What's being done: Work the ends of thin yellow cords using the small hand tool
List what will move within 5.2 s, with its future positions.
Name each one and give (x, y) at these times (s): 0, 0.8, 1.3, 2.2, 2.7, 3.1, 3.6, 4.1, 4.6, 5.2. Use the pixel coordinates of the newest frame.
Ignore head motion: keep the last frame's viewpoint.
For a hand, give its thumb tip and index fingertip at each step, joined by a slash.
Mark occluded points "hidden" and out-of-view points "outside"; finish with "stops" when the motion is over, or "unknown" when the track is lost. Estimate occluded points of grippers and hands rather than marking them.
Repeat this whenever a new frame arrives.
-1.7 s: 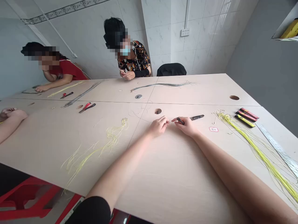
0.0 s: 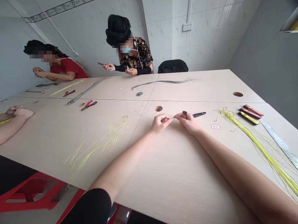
black and orange lighter: (184, 115) (182, 119) (182, 117) (177, 116) (177, 120) stops
right hand: (175, 116)/(175, 120) (177, 121)/(175, 123) (178, 119)/(176, 120) (176, 116)/(178, 124) (175, 122)/(181, 127) stops

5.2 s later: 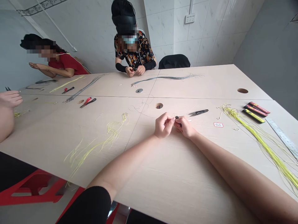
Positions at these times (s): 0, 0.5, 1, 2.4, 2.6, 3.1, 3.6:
black and orange lighter: (177, 118) (177, 118) (177, 119) (186, 115) (185, 115) (186, 115) (184, 116)
right hand: (175, 121)/(181, 126) (176, 120)/(181, 126) (175, 121)/(182, 125) (175, 116)/(175, 119) (175, 116)/(175, 119) (176, 114)/(174, 114) (174, 116)/(172, 116)

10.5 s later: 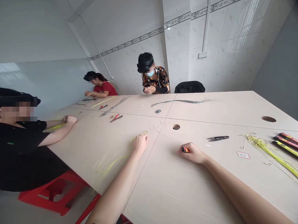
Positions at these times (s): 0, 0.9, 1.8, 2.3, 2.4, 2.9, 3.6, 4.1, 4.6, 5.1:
black and orange lighter: (185, 149) (185, 151) (189, 143) stops
thin yellow cord with hook: hidden (155, 138) (167, 136) (177, 140) (177, 141) (179, 144) stops
left hand: (146, 138)/(147, 140) (155, 140)/(156, 141) (165, 137)/(167, 138) (175, 140)/(177, 143) (175, 140)/(177, 142) (178, 141)/(179, 144) (179, 145)/(179, 139) (181, 147)/(178, 144) (180, 145)/(178, 148) (180, 144)/(177, 148)
right hand: (179, 152)/(187, 155) (179, 153)/(187, 155) (181, 143)/(182, 147) (182, 143)/(182, 146) (182, 143)/(182, 146) (181, 145)/(182, 148) (183, 144)/(189, 147) (183, 144)/(191, 145) (182, 143)/(185, 146) (182, 142)/(182, 145)

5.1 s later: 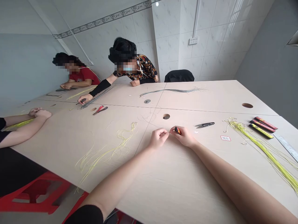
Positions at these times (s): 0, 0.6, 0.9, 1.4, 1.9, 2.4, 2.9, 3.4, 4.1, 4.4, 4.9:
black and orange lighter: (177, 131) (173, 132) stops
right hand: (171, 131)/(171, 134) (170, 131)/(174, 139) stops

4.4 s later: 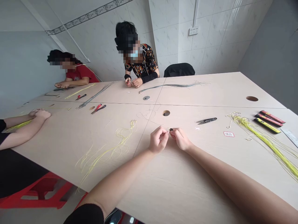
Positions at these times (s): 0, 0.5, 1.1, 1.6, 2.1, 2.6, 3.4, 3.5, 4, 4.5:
black and orange lighter: (172, 131) (172, 131) (172, 131) (172, 130) (173, 129) (183, 127) (181, 127) (182, 126) stops
right hand: (171, 132)/(177, 135) (171, 131)/(177, 135) (170, 132)/(177, 136) (171, 131)/(176, 136) (172, 129)/(178, 135) (171, 128)/(170, 130) stops

